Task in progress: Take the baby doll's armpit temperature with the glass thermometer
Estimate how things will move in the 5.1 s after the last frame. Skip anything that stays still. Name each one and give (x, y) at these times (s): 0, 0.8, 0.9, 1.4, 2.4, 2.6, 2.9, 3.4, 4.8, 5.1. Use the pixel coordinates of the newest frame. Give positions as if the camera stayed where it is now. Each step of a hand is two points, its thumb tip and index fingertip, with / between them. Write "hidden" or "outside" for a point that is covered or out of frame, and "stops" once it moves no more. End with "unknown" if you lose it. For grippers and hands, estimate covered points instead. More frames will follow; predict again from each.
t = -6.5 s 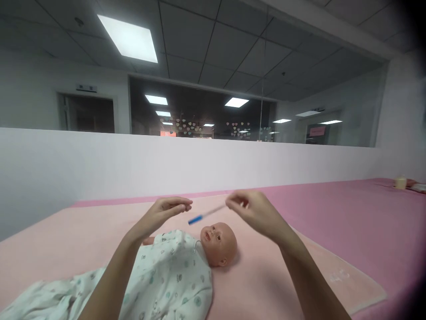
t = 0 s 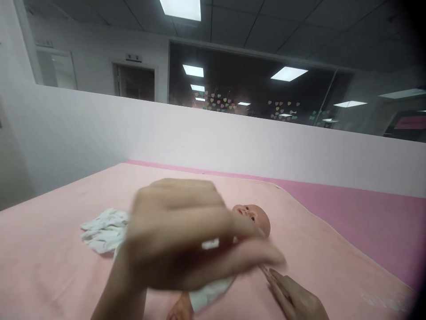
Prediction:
glass thermometer with blue end: (264, 269) (265, 262) (265, 261) (266, 254) stops
white patterned baby onesie: (116, 233) (173, 236) (174, 237) (175, 236) (174, 238) stops
left hand: (260, 211)/(257, 215) (218, 222)/(223, 223) (219, 222)/(223, 223) (224, 216)/(226, 218) (222, 221)/(227, 216) (221, 221)/(226, 218) (224, 221)/(226, 217) (222, 217)/(226, 215) (217, 219)/(219, 207) (219, 217)/(224, 213)
right hand: (278, 284)/(268, 276) (221, 216)/(217, 220) (223, 221)/(216, 221) (227, 223)/(221, 216) (227, 224)/(220, 217) (227, 224)/(220, 218) (226, 224)/(221, 217) (226, 224)/(218, 215) (224, 223)/(215, 217) (225, 221)/(217, 214)

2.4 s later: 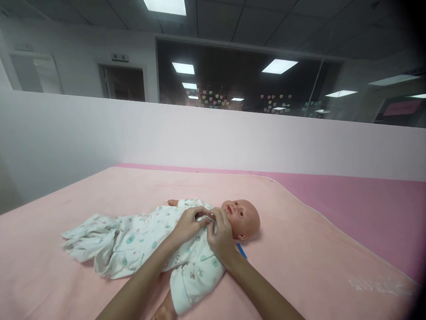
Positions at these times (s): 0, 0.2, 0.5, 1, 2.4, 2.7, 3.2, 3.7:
left hand: (209, 220)/(214, 214) (208, 220)/(214, 216) (211, 219)/(213, 215) (209, 216)/(214, 213) (205, 218)/(207, 205) (206, 215)/(212, 211) (208, 218)/(213, 211) (210, 218)/(214, 222)

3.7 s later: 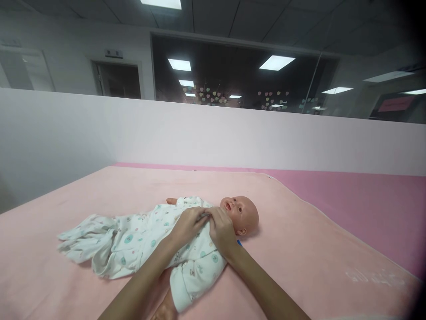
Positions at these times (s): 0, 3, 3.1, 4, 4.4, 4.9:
white patterned baby onesie: (152, 241) (169, 245) (170, 244) (162, 248) stops
left hand: (209, 216)/(213, 219) (153, 180)/(154, 175) (167, 184)/(169, 183) (191, 218)/(192, 225) (192, 218)/(187, 228) (190, 228)/(194, 224)
right hand: (213, 217)/(204, 215) (213, 220)/(203, 220) (212, 220)/(203, 220) (196, 226)/(191, 227) (198, 225)/(196, 219) (198, 226)/(195, 226)

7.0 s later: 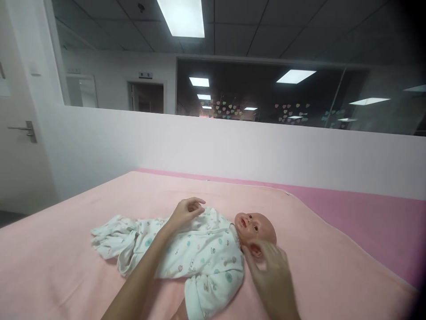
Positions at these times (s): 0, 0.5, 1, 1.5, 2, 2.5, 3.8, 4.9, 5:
glass thermometer with blue end: hidden hidden (242, 217) (235, 216) (229, 213) hidden (228, 224) hidden hidden

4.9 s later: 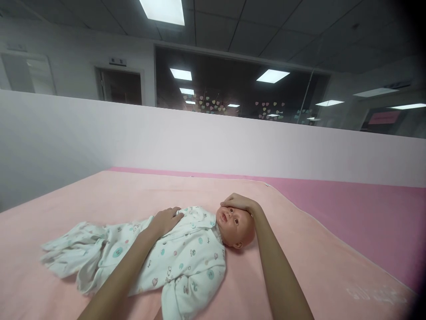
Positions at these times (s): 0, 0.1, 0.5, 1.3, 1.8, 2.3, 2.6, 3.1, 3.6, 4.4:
right hand: (223, 206)/(232, 211) (223, 205)/(232, 210) (222, 204)/(229, 211) (223, 206)/(221, 205) (223, 206)/(220, 204) (224, 208)/(229, 211) (224, 208)/(230, 213) (223, 207)/(223, 208) (223, 205)/(230, 210) unknown

